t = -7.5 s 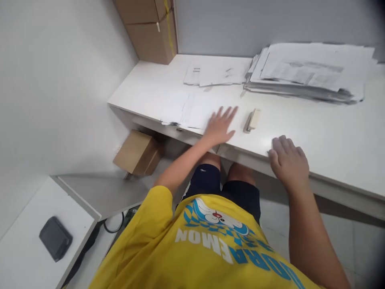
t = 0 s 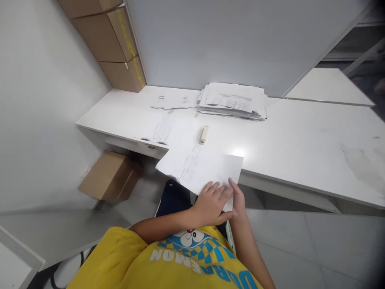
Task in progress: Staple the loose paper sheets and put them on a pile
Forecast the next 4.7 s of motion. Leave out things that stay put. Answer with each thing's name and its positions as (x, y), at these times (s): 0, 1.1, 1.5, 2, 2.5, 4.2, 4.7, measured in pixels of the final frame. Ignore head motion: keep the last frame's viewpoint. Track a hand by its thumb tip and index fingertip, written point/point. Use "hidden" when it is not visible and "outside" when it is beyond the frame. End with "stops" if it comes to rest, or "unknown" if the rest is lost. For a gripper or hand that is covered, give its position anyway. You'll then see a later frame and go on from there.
large white sheets with faint print: (202, 170) (217, 169) (216, 172) (222, 167) (237, 166) (245, 93) (230, 100)
left hand: (238, 214)/(234, 189) (231, 213)/(233, 196) (227, 214)/(230, 198) (208, 162)/(214, 154) (202, 145)/(208, 136) (202, 144)/(201, 132) (204, 146)/(202, 136)

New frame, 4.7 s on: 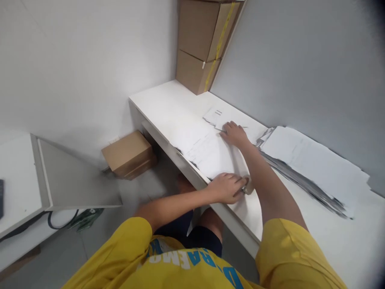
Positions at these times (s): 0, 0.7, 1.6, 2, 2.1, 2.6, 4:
small cream stapler: (247, 185) (247, 184) (248, 184) (251, 182) (251, 182) (251, 182) (250, 178)
large white sheets with ragged edge: (202, 150) (202, 150) (202, 150) (193, 161) (190, 161) (238, 225) (283, 237)
small white sheets with dark smudges: (236, 128) (229, 115) (230, 130) (230, 130) (230, 130) hidden hidden
left hand: (242, 192)/(247, 179) (240, 191)/(244, 179) (241, 198)/(245, 194) (187, 173)/(192, 171) (185, 176)/(187, 177) (209, 211)/(225, 217) (259, 195)/(262, 185)
right hand: (222, 131)/(224, 125) (236, 119)/(234, 119) (241, 130)/(234, 131) (264, 241)/(254, 231) (255, 236)/(248, 229) (260, 252)/(260, 245) outside

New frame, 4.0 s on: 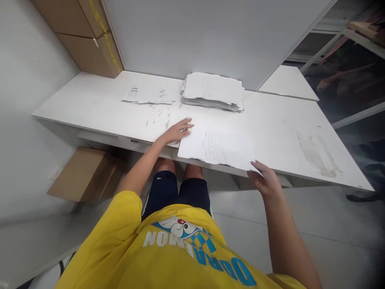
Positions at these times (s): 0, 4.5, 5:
large white sheets with ragged edge: (217, 148) (213, 86) (213, 86)
small white sheets with dark smudges: hidden (159, 97) (171, 101)
left hand: (193, 133)/(195, 127) (162, 105)/(160, 97) unknown
right hand: (248, 164)/(253, 161) (237, 140)/(233, 138) (235, 132)/(231, 132)

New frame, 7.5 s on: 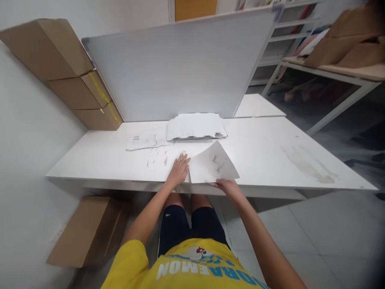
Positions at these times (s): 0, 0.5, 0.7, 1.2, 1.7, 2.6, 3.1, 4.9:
small cream stapler: (184, 157) (184, 155) (185, 160) (186, 159) (186, 163) (190, 165) hidden (189, 166)
small white sheets with dark smudges: (212, 165) (186, 119) (189, 127) (188, 128) (187, 130) (186, 135) (186, 135) hidden
small white sheets with faint marks: (153, 138) (153, 138) (153, 138) (153, 138) (153, 138) (155, 148) (192, 184) hidden
right hand: (215, 176)/(215, 172) (199, 130)/(195, 120) (191, 136)/(189, 130) (199, 138)/(194, 134) unknown

